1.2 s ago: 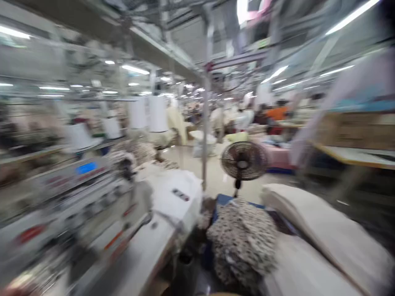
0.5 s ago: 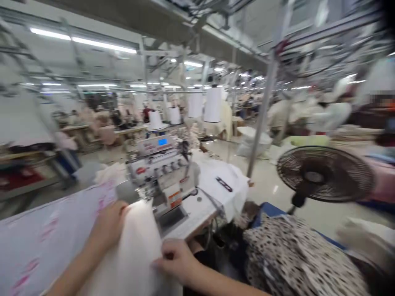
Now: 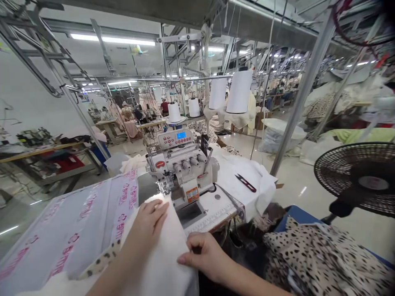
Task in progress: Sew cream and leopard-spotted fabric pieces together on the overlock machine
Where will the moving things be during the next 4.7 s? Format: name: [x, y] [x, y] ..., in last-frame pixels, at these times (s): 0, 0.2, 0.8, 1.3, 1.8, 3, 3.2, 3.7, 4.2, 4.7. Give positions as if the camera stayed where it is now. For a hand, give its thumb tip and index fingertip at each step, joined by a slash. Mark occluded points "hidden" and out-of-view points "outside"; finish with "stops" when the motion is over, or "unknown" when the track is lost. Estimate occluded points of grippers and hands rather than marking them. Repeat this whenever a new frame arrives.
cream and leopard-spotted fabric piece: [162, 255] [161, 256] [153, 254] [150, 252] [126, 262] outside outside outside outside outside
left hand: [163, 215]/[168, 206] [162, 214]/[166, 206] [151, 196]/[153, 197] [145, 183]/[149, 182] unknown
right hand: [177, 261]/[193, 261] [180, 266]/[194, 266] [179, 233]/[189, 236] [171, 213]/[180, 216] [170, 277]/[171, 266] outside outside outside outside outside

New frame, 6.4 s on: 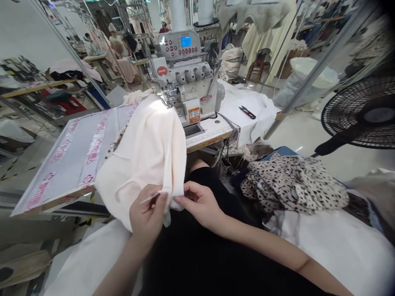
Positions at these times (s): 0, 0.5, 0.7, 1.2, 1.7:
left hand: [162, 192]/[166, 193] [169, 202]/[174, 196] [171, 203]/[178, 196] [177, 205]/[181, 198] [179, 202]/[182, 197]
right hand: [176, 199]/[176, 198] [178, 201]/[179, 200] [178, 198]/[178, 198] [181, 198]/[180, 201] [188, 207]/[174, 203]

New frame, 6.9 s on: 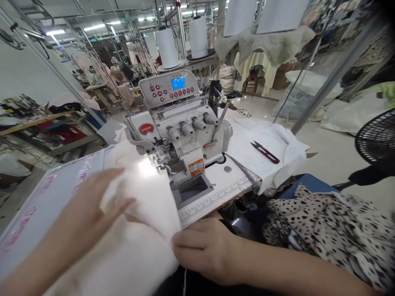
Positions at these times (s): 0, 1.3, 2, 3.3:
cream and leopard-spotted fabric piece: [136, 226] [130, 233] [129, 234] [119, 229]
left hand: [128, 188]/[122, 168] [147, 189]/[147, 188] [147, 184]/[152, 178] [138, 157]/[144, 159]
right hand: [184, 254]/[185, 261] [183, 212]/[177, 222] [179, 198]/[173, 207] [173, 181]/[163, 181]

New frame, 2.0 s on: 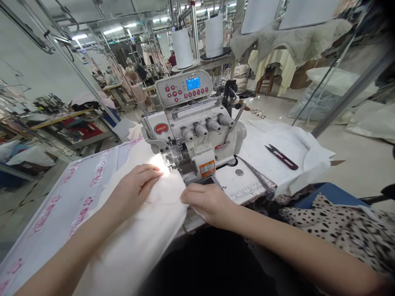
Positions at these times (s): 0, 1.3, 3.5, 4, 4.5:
cream and leopard-spotted fabric piece: [142, 230] [132, 225] [129, 215] [117, 247] [122, 209]
left hand: [159, 183]/[163, 178] [151, 156]/[156, 158] [144, 266]/[139, 239] [36, 287]/[66, 267] [125, 234]/[132, 201]
right hand: [190, 200]/[184, 208] [184, 181]/[174, 181] [173, 255]/[180, 261] [175, 221]/[179, 210] unknown

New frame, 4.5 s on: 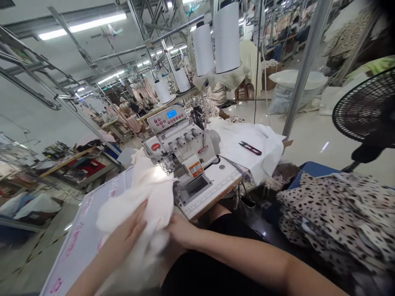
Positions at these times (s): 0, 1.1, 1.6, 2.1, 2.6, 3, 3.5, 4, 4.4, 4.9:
cream and leopard-spotted fabric piece: [139, 206] [147, 209] [151, 206] [150, 204] [148, 205] [145, 206] [142, 205] [145, 212] [149, 214] [151, 215]
left hand: [143, 218]/[144, 201] [171, 184]/[168, 190] [169, 180]/[168, 179] [172, 182]/[171, 181] [173, 180]/[171, 180] [170, 182]/[170, 182] [172, 187]/[173, 190] [175, 214]/[172, 203] [136, 247]/[140, 233] [175, 226]/[181, 215]

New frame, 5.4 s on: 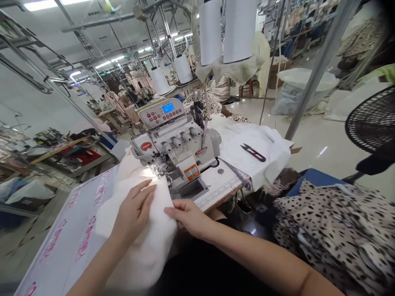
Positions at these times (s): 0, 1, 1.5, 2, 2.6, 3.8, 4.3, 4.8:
cream and leopard-spotted fabric piece: [139, 226] [138, 224] [136, 239] [112, 239] [140, 256] [119, 275] [115, 283] outside
left hand: [151, 195]/[155, 185] [115, 215]/[114, 217] outside unknown
right hand: [166, 212]/[165, 218] [152, 262]/[152, 253] outside [137, 274]/[144, 239] outside outside outside unknown

